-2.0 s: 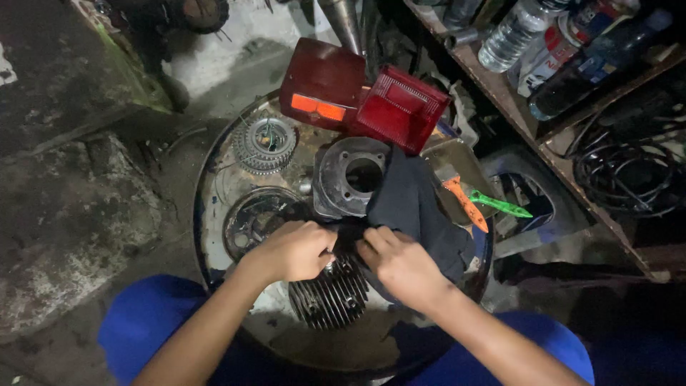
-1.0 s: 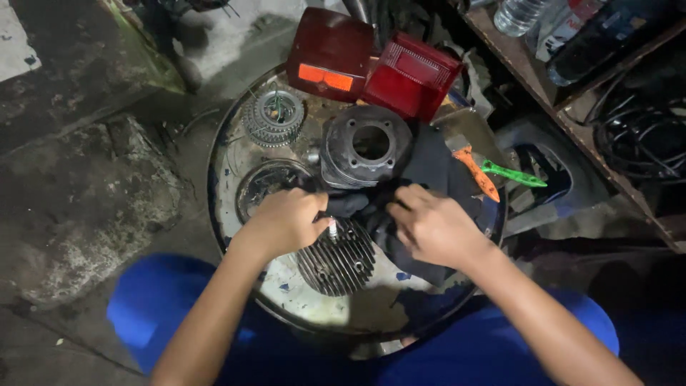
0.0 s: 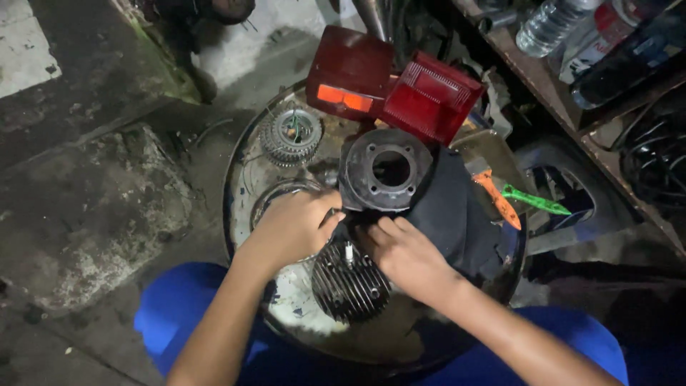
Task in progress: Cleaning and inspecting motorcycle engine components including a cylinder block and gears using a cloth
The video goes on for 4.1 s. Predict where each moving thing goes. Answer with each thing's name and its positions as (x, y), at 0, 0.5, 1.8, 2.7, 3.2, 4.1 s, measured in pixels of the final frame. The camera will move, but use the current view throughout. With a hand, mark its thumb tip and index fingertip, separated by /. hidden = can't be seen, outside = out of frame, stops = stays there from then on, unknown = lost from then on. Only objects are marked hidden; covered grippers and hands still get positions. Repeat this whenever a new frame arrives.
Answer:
black cloth: (442, 223) (445, 215) (454, 225) (454, 233) (450, 234) (427, 245)
left hand: (339, 216)/(339, 212) (336, 230)/(342, 223) (344, 250)/(336, 244) (345, 247)/(340, 242) (344, 248)/(345, 244) (348, 248)/(345, 249)
right hand: (374, 251)/(377, 253) (402, 249)/(405, 249) (378, 274)/(378, 251) (376, 258)/(382, 248) (377, 250)/(379, 247) (423, 246)/(429, 243)

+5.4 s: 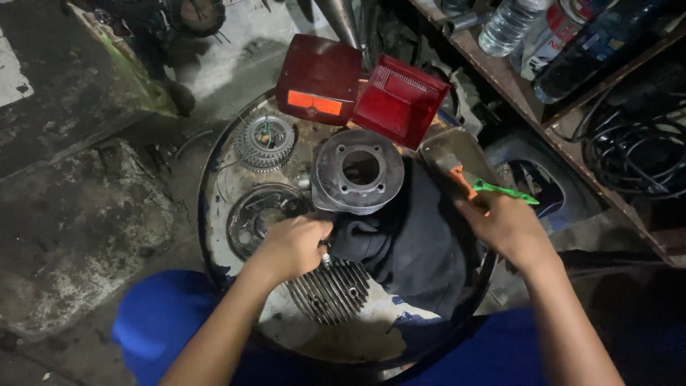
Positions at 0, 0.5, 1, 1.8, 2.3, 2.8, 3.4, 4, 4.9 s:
black cloth: (416, 244) (416, 244) (413, 243) (399, 244) (393, 241) (384, 225) (406, 225) (401, 245) (425, 219)
grey metal cylinder block: (358, 172) (358, 172) (358, 172) (358, 172) (332, 164) (323, 163) (331, 162) stops
left hand: (322, 251)/(322, 246) (322, 245)/(330, 234) (330, 243)/(342, 238) (280, 209)/(276, 197) (287, 220)/(290, 215) (289, 224)/(289, 220) (310, 252)/(311, 245) (323, 253)/(315, 232) (332, 253)/(320, 239)
right hand: (457, 208)/(470, 212) (450, 222)/(456, 214) (422, 199)/(431, 191) (403, 203)/(399, 199) (382, 201)/(383, 195) (372, 184)/(365, 169) (443, 185)/(439, 177) (408, 224)/(412, 234) (489, 155)/(496, 148)

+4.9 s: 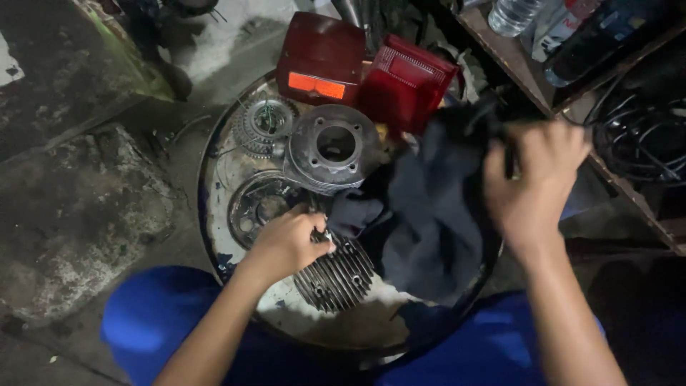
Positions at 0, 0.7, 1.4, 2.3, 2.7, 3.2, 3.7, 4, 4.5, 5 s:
black cloth: (431, 209) (420, 224) (432, 218) (435, 221) (434, 220) (434, 217) (431, 217) stops
finned black cylinder head with spark plug: (332, 270) (329, 275) (339, 243) (337, 239) (339, 239) (342, 239) (341, 239) (341, 239) (330, 239) (327, 238)
left hand: (335, 243)/(323, 228) (308, 304)/(294, 250) (300, 244)/(293, 216) (309, 239)/(297, 200) (307, 251)/(311, 211) (315, 255)/(315, 216) (317, 258)/(317, 214) (316, 256)/(314, 211) (306, 253)/(307, 210) (297, 255)/(302, 215)
right hand: (499, 144)/(507, 135) (361, 295)/(347, 276) (368, 275)/(357, 242) (376, 256)/(357, 230) (369, 251)/(365, 245) (373, 247)/(372, 242) (373, 255)/(373, 246) (369, 253)/(360, 246) (335, 252)/(330, 249) (340, 265)/(335, 258)

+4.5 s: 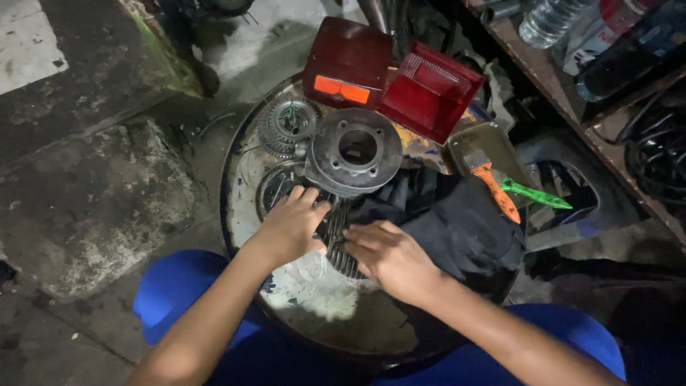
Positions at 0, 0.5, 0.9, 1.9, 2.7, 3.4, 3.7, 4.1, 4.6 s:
black cloth: (450, 223) (448, 225) (446, 227) (434, 245) (432, 244) (451, 229) (451, 232) (436, 243) (435, 244)
finned black cylinder head with spark plug: (346, 238) (344, 237) (343, 236) (359, 239) (363, 238) (364, 235) (363, 239) stops
left hand: (322, 251)/(325, 209) (313, 252)/(320, 213) (315, 251)/(323, 215) (320, 259)/(323, 214) (363, 241)/(359, 214) (389, 238)/(394, 213) (404, 225)/(408, 212) (362, 218)/(361, 221) (379, 222)/(376, 215)
right hand: (351, 252)/(346, 248) (356, 265)/(350, 257) (344, 265)/(353, 261) (466, 202)/(469, 199) (446, 194)/(439, 185) (528, 155)/(521, 146) (532, 158)/(523, 150) (446, 187)/(446, 178) (435, 193)/(436, 182)

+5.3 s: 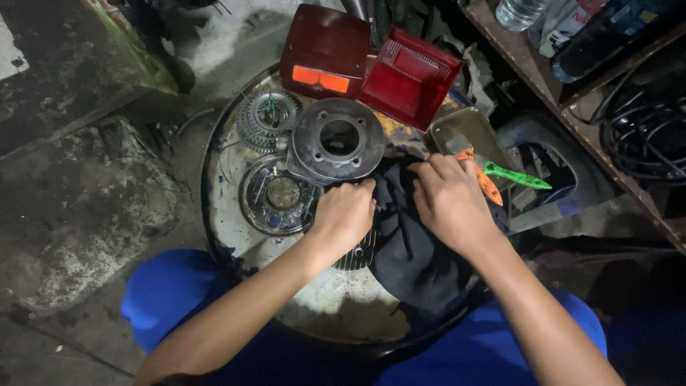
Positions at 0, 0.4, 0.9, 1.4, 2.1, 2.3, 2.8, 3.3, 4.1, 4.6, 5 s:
black cloth: (420, 236) (418, 236) (424, 226) (425, 226) (435, 215) (432, 214) (436, 215) stops
finned black cylinder head with spark plug: (344, 232) (343, 234) (342, 240) (341, 240) (337, 239) (335, 239) (337, 241) (337, 241) (343, 246) (346, 241) (341, 233)
left hand: (369, 203)/(369, 192) (360, 200)/(365, 191) (349, 204)/(351, 202) (383, 213)/(388, 203) (309, 203)/(308, 216) (306, 203)/(301, 218) (310, 208)/(308, 206) (314, 213)/(310, 200) (325, 209)/(323, 212) (328, 205)/(330, 201) (326, 209)/(327, 204)
right hand: (416, 187)/(413, 172) (417, 186)/(413, 171) (488, 157)/(486, 142) (479, 159)/(474, 152) (344, 219)/(348, 217) (357, 226)/(357, 225) (349, 214)/(354, 219) (352, 212)/(353, 217) (362, 227)/(365, 230) (366, 226)/(370, 227) (372, 222)/(369, 216)

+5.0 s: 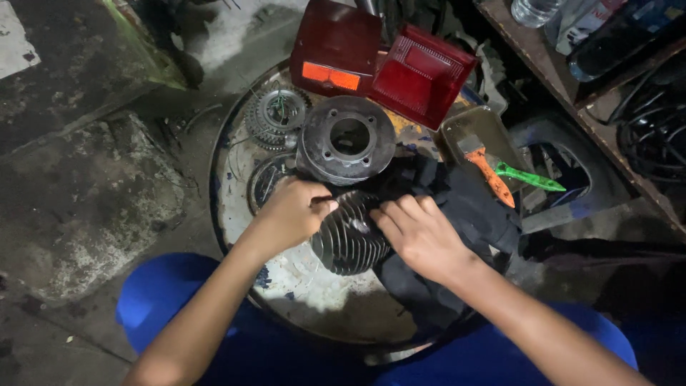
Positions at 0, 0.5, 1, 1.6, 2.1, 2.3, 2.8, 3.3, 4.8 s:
black cloth: (448, 220) (450, 222) (450, 222) (452, 223) (453, 223) (453, 223) (455, 225) (451, 219) (436, 232)
left hand: (334, 208)/(335, 202) (351, 217)/(339, 215) (356, 221)/(342, 216) (353, 222)/(341, 212) (355, 220)/(342, 213) (355, 221)/(342, 214) (355, 219)/(342, 209) (357, 209)/(344, 204) (354, 217)/(336, 200)
right hand: (381, 222)/(378, 216) (379, 226)/(382, 219) (380, 228)/(390, 228) (387, 232)/(388, 226) (388, 225)/(390, 220) (387, 223)/(392, 222) (384, 221)/(396, 223) (389, 217)/(394, 213) (382, 219)/(382, 212)

